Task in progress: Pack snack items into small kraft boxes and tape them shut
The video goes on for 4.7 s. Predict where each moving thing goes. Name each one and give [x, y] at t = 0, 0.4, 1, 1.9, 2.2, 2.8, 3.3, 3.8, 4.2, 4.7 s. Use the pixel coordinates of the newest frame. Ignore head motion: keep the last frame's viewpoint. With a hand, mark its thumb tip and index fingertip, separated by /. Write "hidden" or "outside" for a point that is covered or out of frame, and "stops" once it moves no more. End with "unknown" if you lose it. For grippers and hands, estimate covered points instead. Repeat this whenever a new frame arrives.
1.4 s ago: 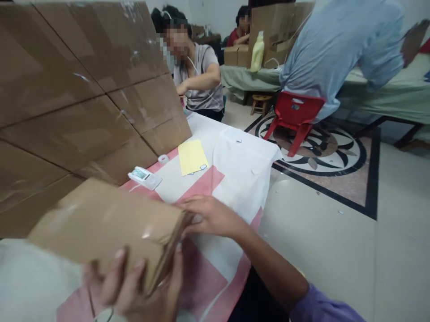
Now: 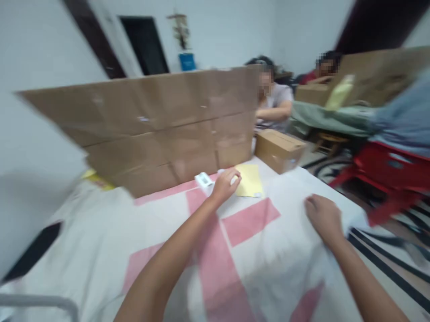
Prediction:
small kraft box: hidden [109, 163] [109, 163] [74, 158] outside [169, 246] [169, 267] [169, 256] [169, 287] [174, 278]
yellow snack box: [98, 180] [98, 180] [91, 176] [47, 168] outside outside [99, 246] [170, 231] [173, 271] [183, 260]
left hand: [241, 177]/[239, 176] [98, 195]/[95, 193] [101, 181]/[84, 182] [72, 180]/[52, 173] outside outside [46, 278]/outside [123, 254]/[138, 246] outside [172, 321]/[193, 242]
right hand: [307, 200]/[306, 202] [183, 184]/[197, 190] [73, 169]/[84, 178] [63, 165]/[65, 160] outside [188, 213]/[203, 222] [199, 222]/[205, 224] [209, 211]/[210, 216] [213, 209]/[211, 215] [218, 209]/[215, 216]

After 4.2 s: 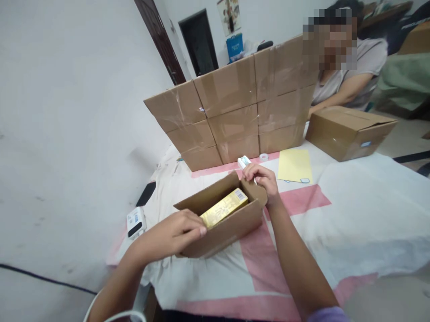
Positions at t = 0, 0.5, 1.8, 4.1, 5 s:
small kraft box: [220, 219] [223, 218] [225, 227] [221, 224] [208, 227]
yellow snack box: [224, 208] [229, 207] [213, 214] [212, 218] [202, 219]
left hand: [206, 230]/[195, 247] [222, 238]/[237, 200] [188, 233]/[213, 210] [199, 230]/[206, 212] [175, 246]/[172, 231]
right hand: [254, 178]/[252, 182] [258, 177]/[255, 183] [247, 179]/[246, 188] [254, 184]/[243, 183] [235, 224]/[227, 214]

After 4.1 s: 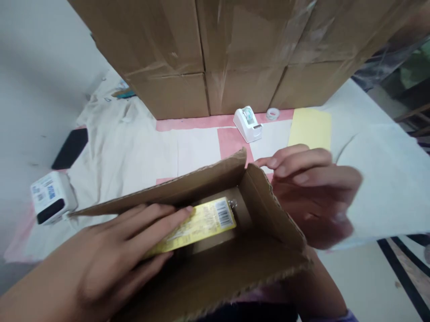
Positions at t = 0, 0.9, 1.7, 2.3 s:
small kraft box: [215, 246] [178, 259] [189, 252] [189, 236]
yellow snack box: [196, 225] [175, 239] hidden hidden
left hand: [168, 252]/[183, 213] [108, 294]/[106, 252] [170, 259]/[177, 223] [200, 256]/[184, 221]
right hand: [363, 209]/[313, 192] [256, 270]/[230, 227] [247, 221]/[232, 224] [276, 195]/[250, 183]

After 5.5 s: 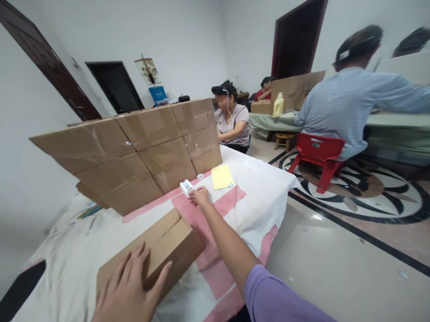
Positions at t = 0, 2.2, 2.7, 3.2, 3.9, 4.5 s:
small kraft box: [156, 258] hidden [156, 253] [162, 236] [166, 235] [162, 236]
right hand: [190, 192]/[198, 189] [192, 194]/[194, 191] [191, 194]/[195, 191] [186, 200]/[177, 184] [179, 205]/[178, 193] [194, 214]/[185, 197]

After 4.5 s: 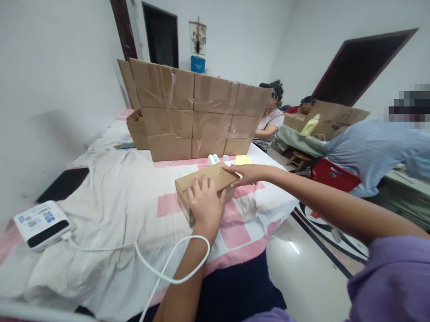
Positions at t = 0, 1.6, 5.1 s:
small kraft box: [205, 188] [220, 190] [216, 194]
small white label sticker: hidden [255, 174] [248, 200]
left hand: [222, 191]/[213, 181] [219, 199]/[217, 181] [211, 203]/[214, 187]
right hand: [234, 182]/[227, 167] [252, 178]/[251, 175] [243, 197]/[243, 200]

